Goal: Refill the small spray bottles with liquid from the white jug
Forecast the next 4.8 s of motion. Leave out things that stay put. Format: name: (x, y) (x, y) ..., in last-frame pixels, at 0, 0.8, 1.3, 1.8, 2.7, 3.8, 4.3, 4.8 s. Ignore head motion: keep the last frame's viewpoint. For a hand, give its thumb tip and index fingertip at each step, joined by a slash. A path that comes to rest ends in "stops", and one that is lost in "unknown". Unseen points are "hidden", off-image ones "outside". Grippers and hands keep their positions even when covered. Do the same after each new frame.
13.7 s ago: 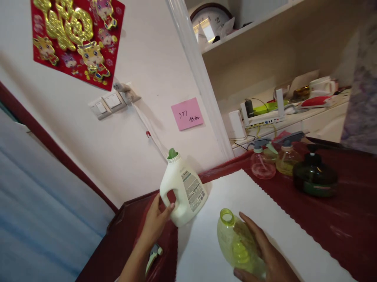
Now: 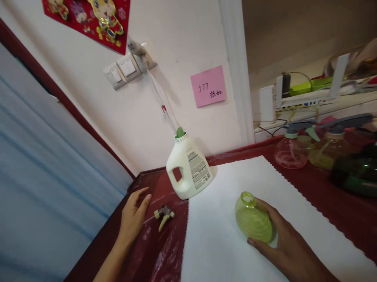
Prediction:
gray and pale green trigger spray head: (164, 214) (166, 218) (161, 223) (150, 180) (234, 169) (250, 182) (250, 182) (249, 187)
left hand: (150, 194)/(149, 188) (170, 214)/(173, 206) (160, 224)/(162, 222) (155, 184)/(148, 169) (234, 175)/(237, 158) (250, 190)/(246, 170) (256, 195)/(239, 176) (249, 194)/(235, 177)
right hand: (253, 233)/(254, 201) (254, 229)/(256, 202) (253, 230)/(254, 202) (254, 234)/(252, 199) (254, 237)/(250, 197) (254, 238)/(248, 199) (254, 238)/(249, 197) (251, 236)/(251, 194)

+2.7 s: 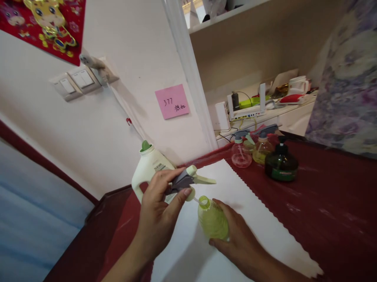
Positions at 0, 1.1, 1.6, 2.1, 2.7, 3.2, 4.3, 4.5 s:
gray and pale green trigger spray head: (184, 180) (203, 189) (204, 189) (205, 193) (200, 195) stops
left hand: (186, 185)/(187, 170) (205, 196)/(201, 178) (209, 200)/(197, 185) (203, 200)/(196, 185) (209, 201)/(207, 194) (207, 203)/(211, 196) (209, 201)/(210, 193) (212, 205)/(209, 189)
right hand: (217, 240)/(214, 202) (217, 240)/(211, 203) (217, 240)/(212, 202) (214, 239)/(214, 198) (215, 236)/(214, 198) (214, 234)/(216, 200) (211, 192)/(204, 191) (210, 192)/(203, 192)

